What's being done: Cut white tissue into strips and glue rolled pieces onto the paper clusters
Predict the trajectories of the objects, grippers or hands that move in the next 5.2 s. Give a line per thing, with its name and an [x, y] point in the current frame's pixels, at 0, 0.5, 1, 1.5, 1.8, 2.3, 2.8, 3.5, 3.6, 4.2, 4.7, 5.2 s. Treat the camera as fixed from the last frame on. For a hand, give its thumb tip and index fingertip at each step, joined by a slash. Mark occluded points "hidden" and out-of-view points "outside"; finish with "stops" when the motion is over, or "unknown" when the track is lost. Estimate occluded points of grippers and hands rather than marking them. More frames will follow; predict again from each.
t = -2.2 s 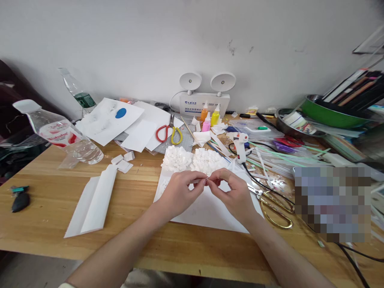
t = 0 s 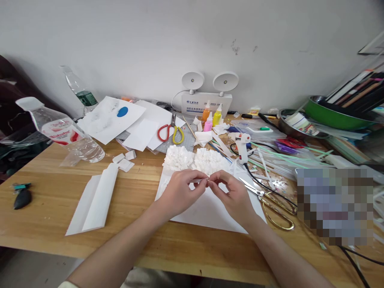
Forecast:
right hand: [210, 183]/[209, 184] [212, 180]/[210, 180] [213, 180]/[212, 182] [211, 181]/[211, 183] [211, 181]/[211, 184] [212, 181]/[212, 183] [216, 181]/[212, 179] [213, 179]/[212, 182] [214, 179]/[213, 182] [214, 179]/[212, 181] [214, 179]/[214, 179] [214, 178]/[215, 176]

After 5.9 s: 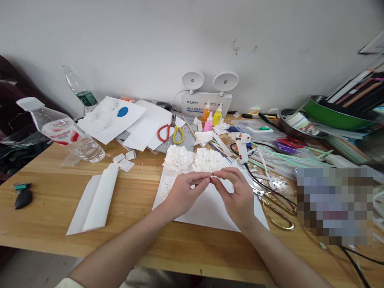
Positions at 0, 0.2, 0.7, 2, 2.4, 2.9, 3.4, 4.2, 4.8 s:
left hand: [210, 180]/[216, 178] [210, 180]/[218, 177] [211, 180]/[219, 178] [207, 177]/[209, 178] [205, 178]/[210, 180] [204, 179]/[207, 181] [205, 178]/[210, 179] [209, 179]/[213, 179] [208, 177]/[209, 177]
right hand: [216, 178]/[214, 175] [217, 179]/[214, 176] [217, 179]/[213, 177] [212, 181]/[211, 182] [213, 179]/[211, 181] [212, 180]/[211, 182] [212, 180]/[210, 181] [214, 179]/[214, 176] [214, 179]/[214, 181]

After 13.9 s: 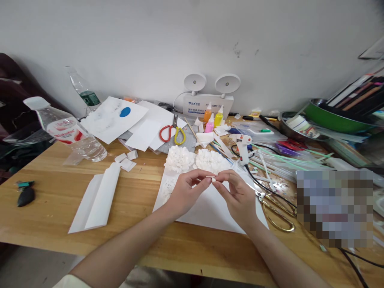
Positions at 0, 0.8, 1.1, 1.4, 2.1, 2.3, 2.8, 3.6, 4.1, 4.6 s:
small rolled white tissue piece: [214, 179] [214, 177] [213, 179] [212, 179] [215, 178] [215, 180] [208, 172] [202, 169] [203, 168] [203, 166]
left hand: [213, 178]/[217, 180] [212, 177]/[217, 176] [212, 176]/[210, 177] [212, 177]/[212, 179] [217, 183]/[216, 180] [217, 184]/[216, 182] [209, 174]/[207, 174] [204, 171]/[203, 171] [204, 170]/[203, 171] [203, 169]/[202, 167]
right hand: [216, 182]/[215, 182] [217, 181]/[216, 179] [216, 183]/[215, 183] [215, 182]/[214, 183] [218, 181]/[219, 182] [217, 181]/[218, 184] [232, 161]/[229, 161] [224, 159]/[224, 162] unknown

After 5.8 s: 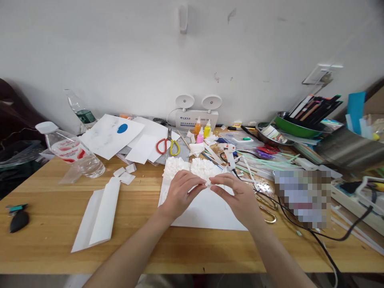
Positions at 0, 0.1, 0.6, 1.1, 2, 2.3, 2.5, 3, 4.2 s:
small rolled white tissue piece: [208, 183] [207, 184] [206, 184] [205, 180] [172, 158] [180, 163] [190, 169] [193, 175] [196, 174]
white hot glue gun: [229, 151] [229, 151] [229, 151] [229, 151] [228, 151] [264, 139] [269, 145] [237, 169] [231, 175]
left hand: [203, 187]/[206, 184] [204, 187]/[207, 185] [205, 188]/[206, 186] [204, 185]/[205, 184] [171, 160]/[171, 160] [181, 165]/[181, 165] [189, 172]/[189, 172] [193, 179]/[194, 178] [195, 178]/[196, 177]
right hand: [212, 187]/[208, 182] [211, 188]/[206, 183] [211, 187]/[206, 186] [208, 183]/[207, 183] [227, 158]/[231, 163] [252, 150]/[253, 151] [256, 151]/[256, 150] [227, 180]/[227, 186] [224, 188]/[225, 191]

